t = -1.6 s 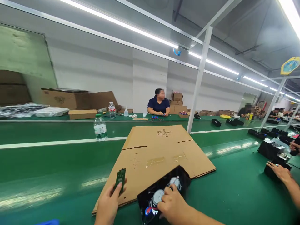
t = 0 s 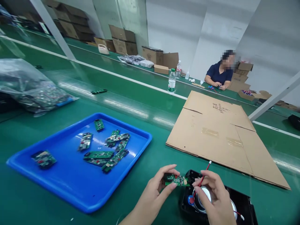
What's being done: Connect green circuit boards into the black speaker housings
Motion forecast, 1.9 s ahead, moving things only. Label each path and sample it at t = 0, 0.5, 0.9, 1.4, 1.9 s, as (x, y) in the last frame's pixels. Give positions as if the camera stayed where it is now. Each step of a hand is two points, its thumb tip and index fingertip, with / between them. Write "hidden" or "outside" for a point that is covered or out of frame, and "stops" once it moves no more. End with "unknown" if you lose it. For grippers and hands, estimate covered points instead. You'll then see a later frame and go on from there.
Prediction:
green circuit board: (176, 180) (174, 193) (176, 200) (171, 207) (173, 204)
left hand: (175, 182)/(176, 168) (178, 198)/(176, 176) (181, 207)/(182, 181) (179, 196)/(188, 197) (179, 206)/(186, 194)
right hand: (197, 185)/(201, 171) (190, 196)/(185, 197) (188, 201)/(182, 202) (182, 205)/(178, 207) (185, 207)/(179, 207)

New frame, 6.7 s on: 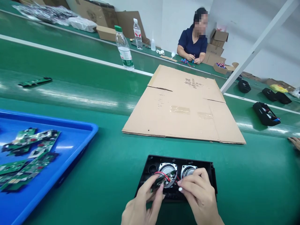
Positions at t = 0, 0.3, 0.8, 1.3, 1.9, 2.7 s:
green circuit board: (163, 182) (164, 182) (166, 183) (166, 185) (167, 187) (166, 193)
left hand: (161, 189)/(159, 176) (164, 187)/(162, 173) (166, 189)/(167, 177) (164, 189)/(166, 177) (164, 192)/(168, 182) (166, 194)/(170, 193)
right hand: (184, 185)/(177, 188) (179, 184)/(174, 184) (179, 184)/(175, 188) (179, 186)/(173, 187) (180, 186)/(174, 191) (181, 185)/(177, 181)

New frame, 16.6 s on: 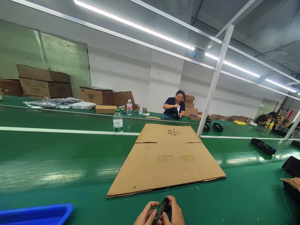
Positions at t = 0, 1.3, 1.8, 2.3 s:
green circuit board: (161, 209) (162, 210) (162, 210) (151, 198)
right hand: (166, 218)/(165, 199) (167, 217)/(165, 199) (167, 217)/(166, 199) (165, 220)/(161, 205)

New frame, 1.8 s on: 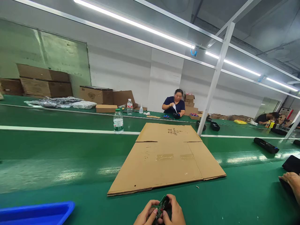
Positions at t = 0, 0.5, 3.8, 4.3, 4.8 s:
green circuit board: (162, 209) (151, 196) (137, 184) (118, 215) outside
black speaker housing: hidden hidden (153, 173) outside outside
right hand: (167, 215)/(166, 197) (165, 218)/(161, 203) (163, 210)/(155, 213) outside outside

